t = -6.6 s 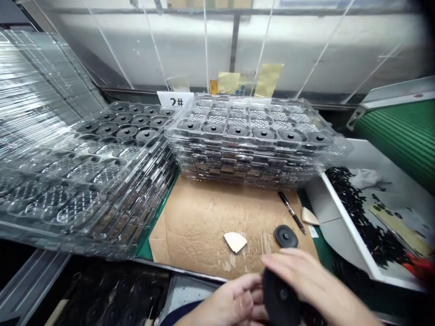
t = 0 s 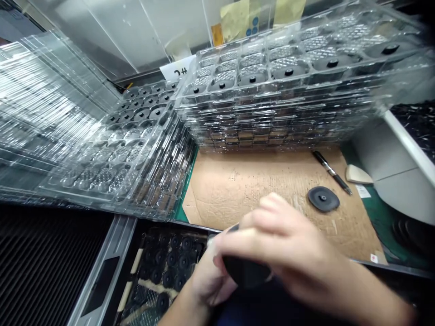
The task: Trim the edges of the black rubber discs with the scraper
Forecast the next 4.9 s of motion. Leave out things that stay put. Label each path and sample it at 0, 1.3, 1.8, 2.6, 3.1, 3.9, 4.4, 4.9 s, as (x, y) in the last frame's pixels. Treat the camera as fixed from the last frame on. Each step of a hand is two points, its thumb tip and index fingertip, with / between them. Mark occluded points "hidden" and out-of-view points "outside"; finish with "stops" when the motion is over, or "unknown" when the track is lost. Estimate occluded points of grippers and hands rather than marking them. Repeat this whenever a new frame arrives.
black rubber disc: (246, 264) (227, 227) (222, 239) (239, 259) (253, 274) (235, 245) (226, 231) (222, 227)
white wedge-shaped scraper pad: (217, 246) (229, 253) (213, 213) (224, 240) (245, 229) (246, 229) (238, 204) (260, 209)
left hand: (237, 244)/(250, 233) (231, 237)/(225, 205) (219, 242)/(219, 207) unknown
right hand: (252, 254)/(221, 249) (232, 245)/(209, 235) (229, 232)/(213, 206) (240, 255)/(223, 243) (267, 231)/(243, 237) (248, 246)/(231, 234) (254, 209)/(234, 206) (260, 215)/(251, 198)

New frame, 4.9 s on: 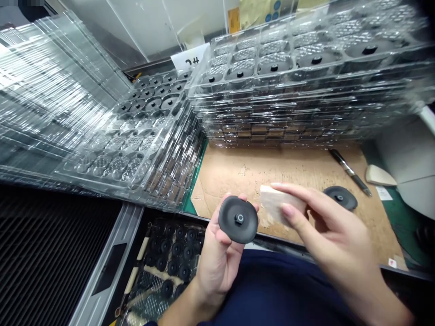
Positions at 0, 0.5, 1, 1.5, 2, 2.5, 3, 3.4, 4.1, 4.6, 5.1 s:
black rubber disc: (239, 219) (233, 224) (243, 235) (261, 242) (243, 228) (248, 228) (249, 225) (253, 233) (257, 239) (260, 245) (247, 230)
white wedge-shaped scraper pad: (279, 204) (246, 248) (278, 198) (302, 221) (272, 253) (250, 223) (284, 210) (278, 224) (263, 218) (275, 224) (282, 196)
left hand: (224, 235)/(232, 200) (230, 236)/(226, 202) (220, 239)/(241, 207) (234, 240)/(255, 210) (231, 240)/(235, 203) (241, 241)/(239, 205) (235, 233)/(242, 202) (246, 230)/(248, 202) unknown
right hand: (278, 210)/(269, 192) (256, 244)/(237, 238) (281, 203)/(270, 189) (314, 258)/(282, 227) (279, 251)/(260, 232) (296, 244)/(261, 229) (285, 212)/(278, 203) (298, 234)/(283, 207) (293, 242)/(261, 229) (286, 223)/(271, 217) (282, 204)/(268, 194)

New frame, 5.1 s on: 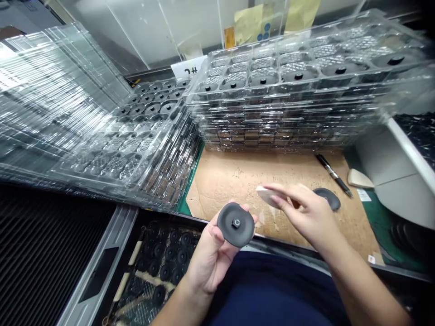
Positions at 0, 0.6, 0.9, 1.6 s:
black rubber disc: (236, 225) (228, 222) (221, 225) (242, 237)
white wedge-shaped scraper pad: (270, 196) (247, 238) (257, 210) (255, 209)
left hand: (220, 228)/(237, 207) (213, 228)/(224, 201) (197, 227)/(221, 200) (256, 267)/(217, 205)
right hand: (270, 203)/(258, 193) (256, 239)/(238, 233) (266, 212)/(260, 202) (264, 236)/(258, 221)

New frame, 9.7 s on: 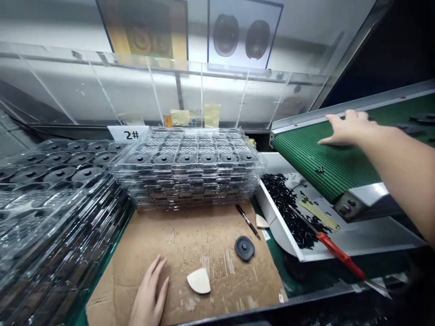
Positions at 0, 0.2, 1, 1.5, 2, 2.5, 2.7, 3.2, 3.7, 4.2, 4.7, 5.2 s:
white wedge-shaped scraper pad: (199, 281) (199, 281) (199, 281) (199, 281) (199, 281) (200, 285) (187, 288) (125, 283) (171, 325) outside (204, 277) (192, 287)
black rubber disc: hidden hidden (191, 310) (162, 325) outside (117, 311) (122, 306) (134, 318) (155, 313) (164, 322) outside (162, 324)
left hand: (167, 278)/(166, 260) (170, 282)/(173, 267) (178, 268)/(205, 253) (153, 287)/(169, 263) outside/(162, 308) outside/(120, 292) (100, 320)/(124, 286) outside/(149, 286) outside/(159, 281) unknown

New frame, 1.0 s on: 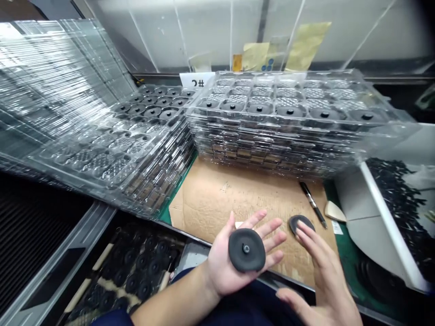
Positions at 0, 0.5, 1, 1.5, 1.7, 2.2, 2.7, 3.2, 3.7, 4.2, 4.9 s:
white wedge-shaped scraper pad: (239, 225) (239, 225) (239, 225) (244, 233) (234, 230) (200, 204) (237, 253) (226, 274) (250, 230) (240, 232) (207, 234)
black rubber disc: (247, 250) (222, 246) (198, 250) (188, 219) (191, 217) (203, 231) (222, 237) (228, 246) (234, 255) (226, 247) (221, 230)
left hand: (235, 213)/(267, 212) (215, 217)/(232, 205) (183, 237)/(218, 234) (177, 223)/(188, 208) (180, 219)/(191, 206) (202, 237)/(212, 214) (210, 252)/(222, 215) unknown
right hand: (278, 283)/(297, 231) (218, 264)/(233, 229) (199, 268)/(197, 226) (243, 236)/(247, 226) (236, 233)/(234, 224) (211, 231)/(198, 214) (241, 257)/(225, 243) (240, 275)/(229, 278) (254, 238)/(251, 223) (246, 234)/(240, 224) (228, 251)/(214, 231)

